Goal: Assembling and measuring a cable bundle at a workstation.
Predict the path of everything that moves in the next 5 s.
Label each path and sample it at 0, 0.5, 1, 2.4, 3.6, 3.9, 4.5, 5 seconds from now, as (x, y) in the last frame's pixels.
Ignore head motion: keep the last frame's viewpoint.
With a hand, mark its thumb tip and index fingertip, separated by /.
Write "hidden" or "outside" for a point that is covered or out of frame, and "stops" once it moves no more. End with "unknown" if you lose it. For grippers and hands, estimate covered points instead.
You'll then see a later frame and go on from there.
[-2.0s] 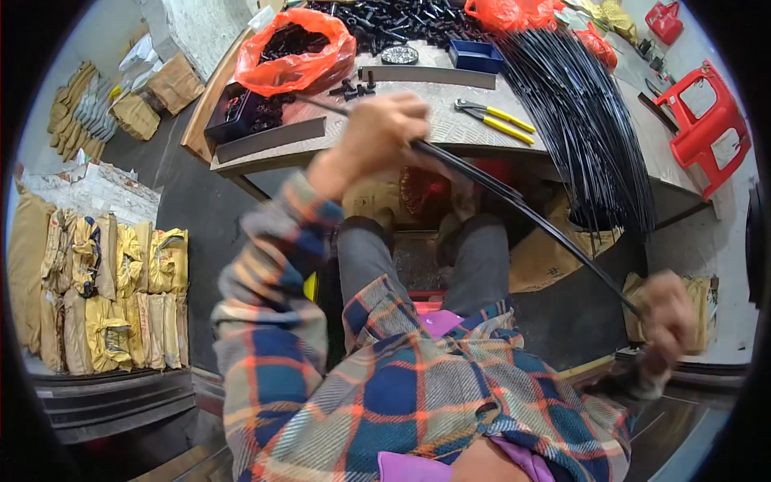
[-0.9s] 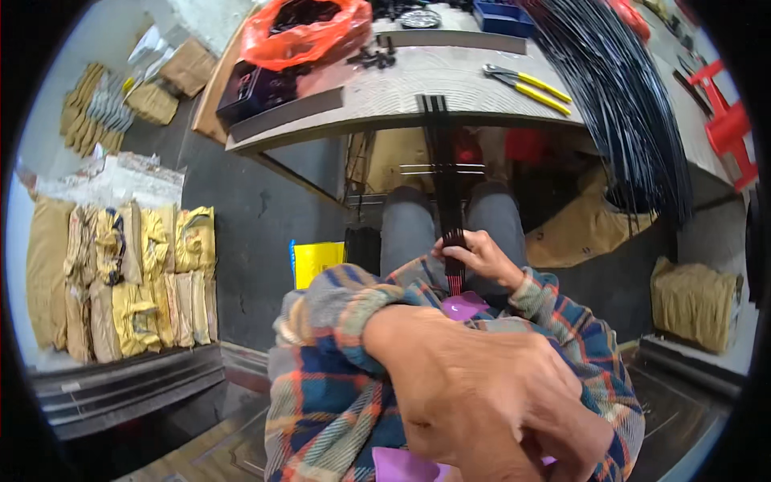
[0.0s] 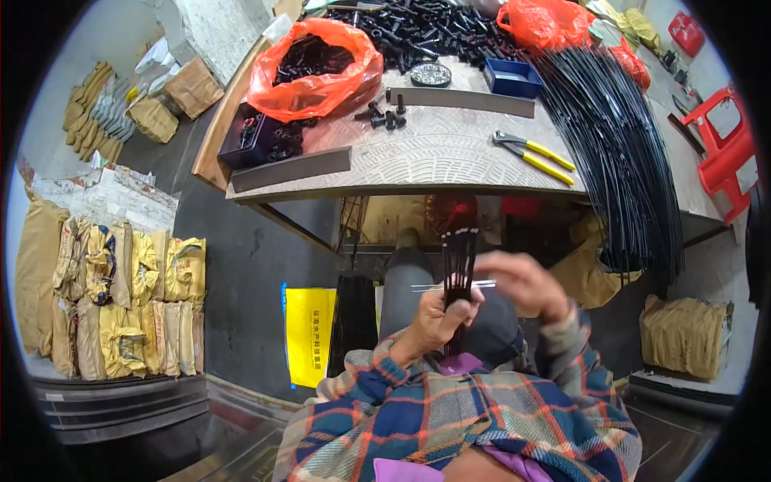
bundle of black umbrella ribs with wires: (458, 283) (447, 287) (439, 288) (477, 340) (473, 343) (469, 345) stops
long black plastic runner tube: hidden (436, 51) (428, 62) (515, 215) (509, 262) (507, 274) (504, 274) (505, 280)
short black plastic notch piece: hidden hidden hidden (488, 241) (456, 249) (448, 250) stops
left hand: (463, 305)/(480, 296) (451, 247)/(461, 250) (446, 235)/(458, 239) (476, 270)/(479, 270) (468, 276)/(455, 256) (457, 274)/(447, 257) (447, 278)/(434, 261) (454, 283)/(440, 262)
right hand: (491, 282)/(474, 268) (434, 53)/(433, 50) (429, 68)/(422, 61) (488, 224)/(483, 223) (461, 248)/(466, 241) (507, 248)/(483, 238) (480, 267)/(476, 260) (473, 274)/(478, 264)

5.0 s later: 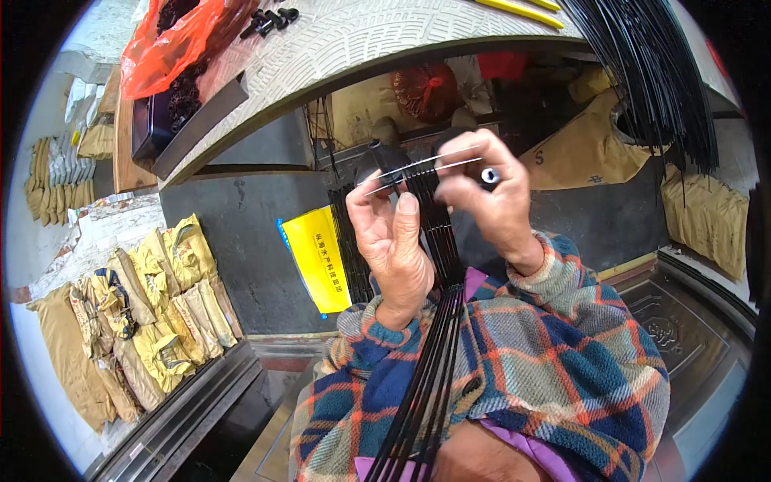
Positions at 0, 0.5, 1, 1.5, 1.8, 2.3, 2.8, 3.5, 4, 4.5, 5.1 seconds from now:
long black plastic runner tube: (488, 178) (468, 199) (449, 209) (457, 190) (421, 137) (405, 129) (396, 131) (364, 150) (338, 161) (339, 161) (347, 170)
short black plastic notch piece: (384, 160) (372, 170) (367, 171) (373, 173) hidden hidden hidden hidden hidden hidden hidden
left hand: (410, 199)/(384, 174) (389, 202)/(367, 183) (375, 196)/(372, 173) (379, 202)/(374, 173) (407, 193)/(402, 164) (418, 195)/(411, 160) (414, 186)/(405, 155) (377, 198)/(381, 167) (351, 210)/(366, 177) (357, 208)/(369, 171) (358, 216)/(375, 173)
right hand: (437, 177)/(441, 162) (415, 210)/(411, 195) (407, 208)/(406, 189) (414, 199)/(410, 168) (397, 85)/(403, 123) (402, 141)/(371, 104) (395, 159)/(368, 106) (394, 201)/(427, 120) (399, 192)/(391, 192) (391, 216)/(387, 198) (396, 213)/(378, 203)

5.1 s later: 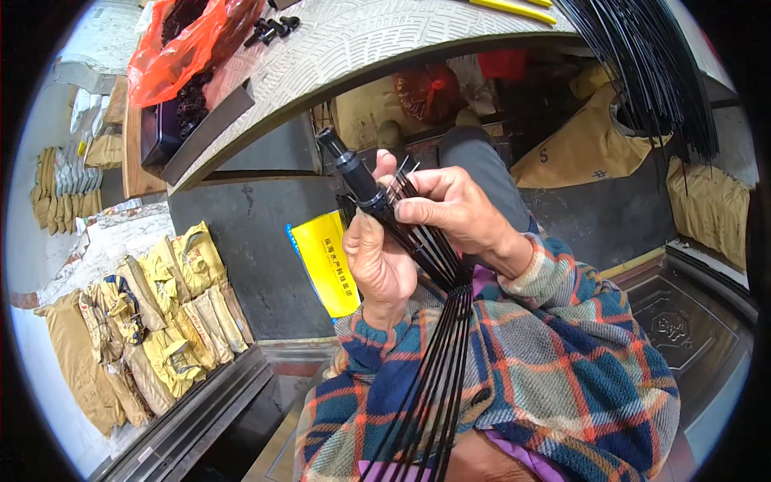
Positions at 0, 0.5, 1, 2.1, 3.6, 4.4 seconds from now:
bundle of black umbrella ribs with wires: (459, 289) (379, 248) (357, 253) (294, 243) (284, 251) (290, 274)
long black plastic runner tube: (352, 170) (345, 145) (285, 199) (278, 202) (267, 225) (277, 258)
left hand: (364, 214)/(380, 173) (402, 284)/(327, 175) (316, 231)/(303, 211) (306, 230)/(296, 202) (282, 261)/(299, 218) (293, 302)/(313, 231)
right hand: (400, 210)/(383, 202) (386, 210)/(387, 195) (345, 236)/(347, 217) (332, 231)/(338, 196) (341, 258)/(345, 237) (350, 267)/(346, 250)

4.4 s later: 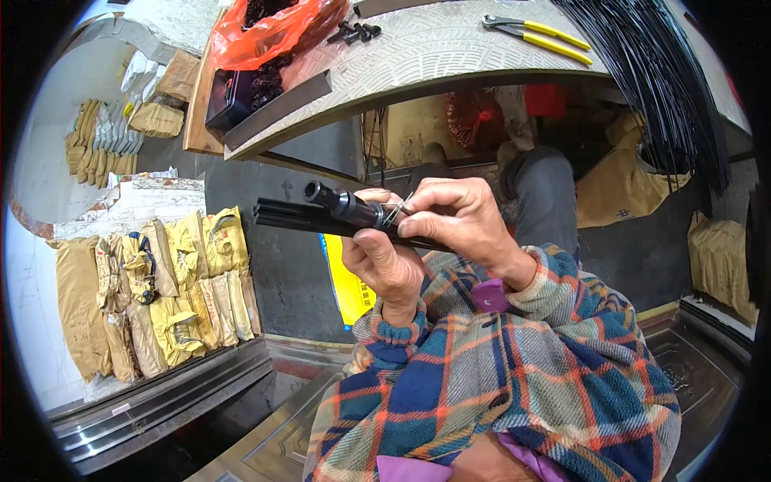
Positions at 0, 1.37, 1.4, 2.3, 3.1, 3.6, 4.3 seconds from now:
bundle of black umbrella ribs with wires: (349, 227) (332, 255) (330, 257) (310, 258) (332, 277) (336, 259) (331, 277)
long black plastic runner tube: (345, 206) (285, 232) (279, 235) (265, 240) (289, 272) (291, 252) (288, 271)
left hand: (354, 242)/(377, 195) (287, 259)/(320, 212) (281, 260)/(312, 213) (267, 258)/(296, 222) (291, 304)/(329, 254) (295, 280)/(328, 232) (294, 299)/(325, 249)
right hand: (403, 233)/(402, 218) (347, 241)/(352, 228) (340, 240)/(345, 228) (317, 247)/(326, 235) (346, 269)/(348, 235) (353, 257)/(359, 238) (347, 274)/(356, 249)

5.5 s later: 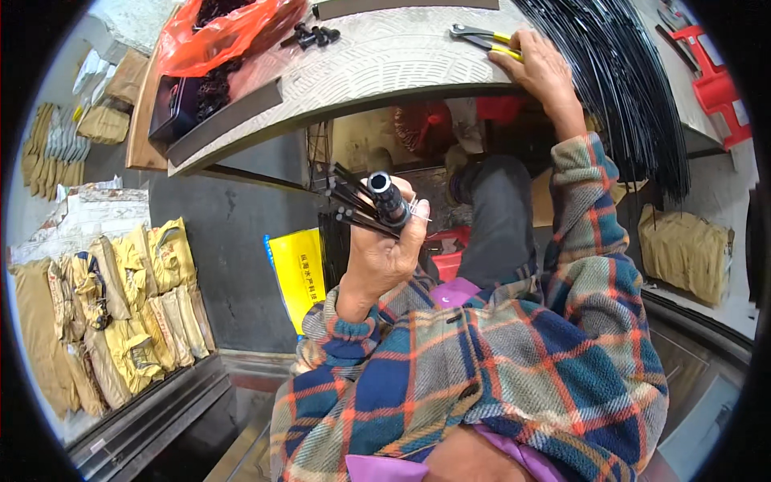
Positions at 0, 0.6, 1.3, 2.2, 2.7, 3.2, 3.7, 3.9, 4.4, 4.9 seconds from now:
bundle of black umbrella ribs with wires: (361, 211) (354, 235) (374, 242) (394, 328) (388, 316) (376, 292) (357, 292) (338, 295) (342, 274) (331, 292)
yellow-handled end-cutting pliers: (494, 42) (463, 184) (485, 226) (505, 310) (502, 294) (474, 244) (463, 227) (460, 214) (463, 237) (470, 256)
long black plastic runner tube: (387, 198) (384, 230) (402, 235) (426, 313) (418, 293) (395, 264) (366, 271) (346, 273) (351, 254) (363, 271)
left hand: (427, 213)/(410, 201) (419, 231)/(401, 228) (432, 238)/(417, 232) (447, 348)/(469, 285) (454, 328)/(466, 267) (452, 288)/(426, 233) (438, 269)/(380, 197) (406, 260)/(352, 193) (419, 268)/(390, 201) (427, 296)/(417, 232)
right hand: (501, 50)/(521, 45) (500, 166)/(465, 147) (503, 195)/(488, 183) (543, 336)/(517, 321) (552, 319)/(507, 260) (503, 254)/(490, 232) (461, 258)/(462, 250) (465, 198)/(440, 179) (465, 237)/(458, 216) (486, 281)/(481, 234)

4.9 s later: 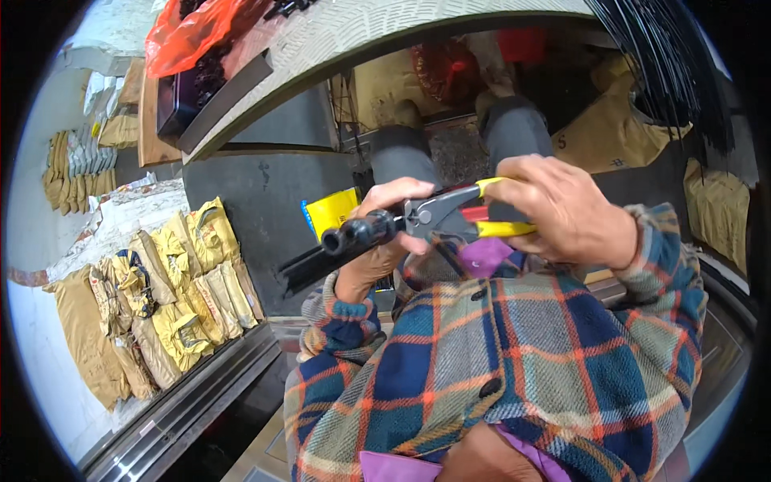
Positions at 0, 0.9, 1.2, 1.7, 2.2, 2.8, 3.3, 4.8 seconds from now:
bundle of black umbrella ribs with wires: (325, 259) (336, 226) (339, 202) (320, 187) (318, 218) (321, 212) (328, 187) (305, 209)
yellow-handled end-cutting pliers: (475, 210) (457, 188) (491, 189) (444, 207) (456, 177) (452, 177) outside (388, 48)
long black plastic runner tube: (359, 234) (356, 199) (374, 169) (340, 148) (336, 181) (325, 178) (317, 172) (321, 157)
left hand: (431, 258)/(419, 184) (369, 233)/(388, 164) (344, 210)/(422, 155) (315, 192)/(392, 159) (327, 223)/(382, 175) (324, 214)/(375, 169) (309, 189)/(342, 127) (313, 189)/(359, 141)
right hand: (506, 236)/(491, 182) (500, 191)/(483, 173) (540, 234)/(524, 228) (458, 235)/(458, 226) (488, 203)/(473, 179) (472, 197)/(454, 169) (420, 39)/(432, 42) (375, 141)/(378, 142)

